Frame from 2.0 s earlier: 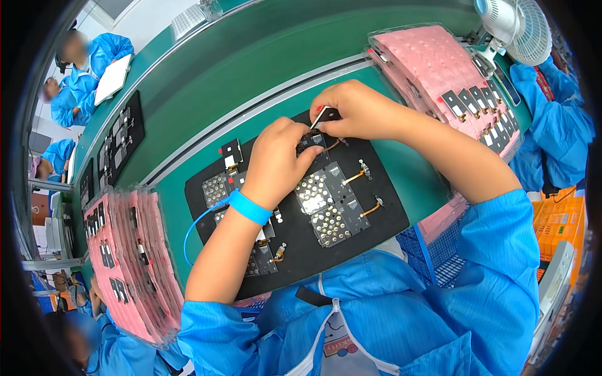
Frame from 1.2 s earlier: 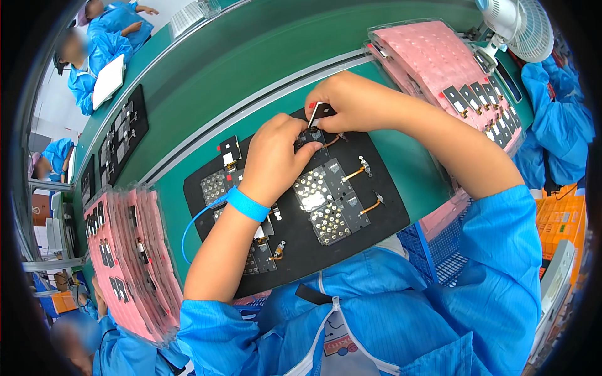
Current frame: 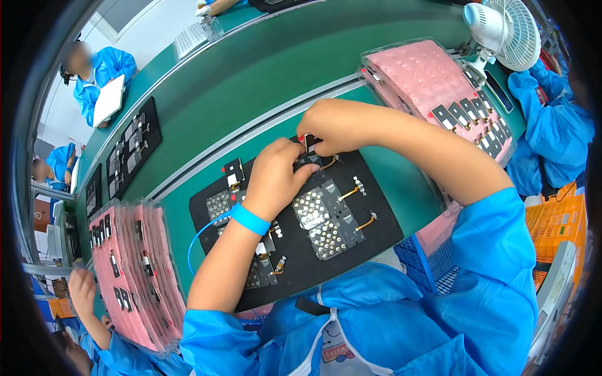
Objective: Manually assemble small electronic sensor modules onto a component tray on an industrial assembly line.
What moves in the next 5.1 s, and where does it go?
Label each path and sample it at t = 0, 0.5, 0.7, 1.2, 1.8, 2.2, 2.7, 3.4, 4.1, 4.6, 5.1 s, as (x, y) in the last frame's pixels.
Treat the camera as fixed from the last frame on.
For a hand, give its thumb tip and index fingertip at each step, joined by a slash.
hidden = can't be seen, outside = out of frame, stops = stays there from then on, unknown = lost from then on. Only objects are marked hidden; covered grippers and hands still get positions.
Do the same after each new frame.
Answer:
small LCD module with red tab: (469, 77) (469, 77) (469, 77) (469, 77) (469, 77) (469, 77) (469, 77) (469, 80) (461, 55) (416, 173) (364, 180)
right hand: (321, 149)/(312, 141) (319, 148)/(311, 140) (319, 149)/(313, 140) (320, 148)/(315, 138) (318, 148)/(315, 137) (319, 147)/(315, 138) (326, 143)/(315, 129) (464, 83)/(473, 80) (454, 57)/(464, 61) (398, 180)/(399, 170) (353, 189)/(349, 179)

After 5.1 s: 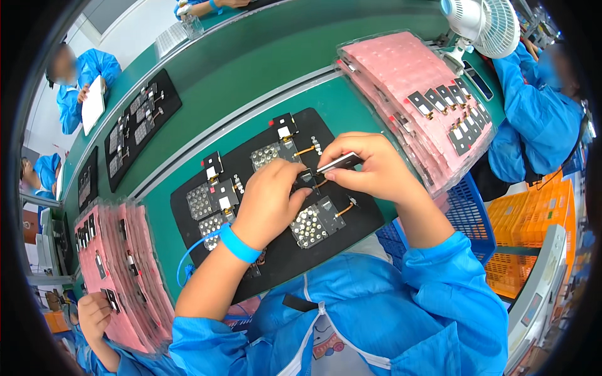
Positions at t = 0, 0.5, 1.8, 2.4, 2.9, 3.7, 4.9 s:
small LCD module with red tab: (340, 163) (322, 167) (312, 167) (308, 170) (305, 154) stops
small LCD module with red tab: (463, 87) (463, 87) (463, 87) (463, 87) (463, 87) (463, 89) (369, 189)
left hand: (307, 193)/(304, 171) (310, 194)/(306, 175) (309, 195)/(303, 176) (306, 183)/(299, 179) (301, 199)/(298, 175) (320, 248)/(320, 220) (313, 245)/(314, 211)
right hand: (330, 174)/(325, 164) (324, 174)/(315, 168) (323, 172)/(313, 167) (316, 177)/(307, 169) (353, 192)/(338, 155) (463, 94)/(468, 94) (351, 202)/(360, 189)

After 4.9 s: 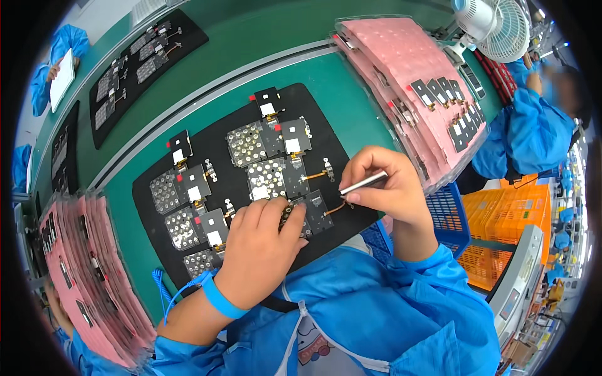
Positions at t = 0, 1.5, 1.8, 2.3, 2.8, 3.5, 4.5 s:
small LCD module with red tab: (364, 182) (330, 193) (331, 193) (329, 191) (324, 191) (320, 194) (316, 190)
left hand: (297, 244)/(301, 206) (301, 233)/(301, 201) (301, 233)/(301, 202) (302, 234)/(302, 204) (301, 234)/(301, 207) (300, 233)/(302, 206) (306, 215)/(299, 210)
right hand: (346, 199)/(357, 184) (321, 208)/(318, 195) (321, 208)/(318, 199) (324, 206)/(318, 193) (321, 207)/(312, 192) stops

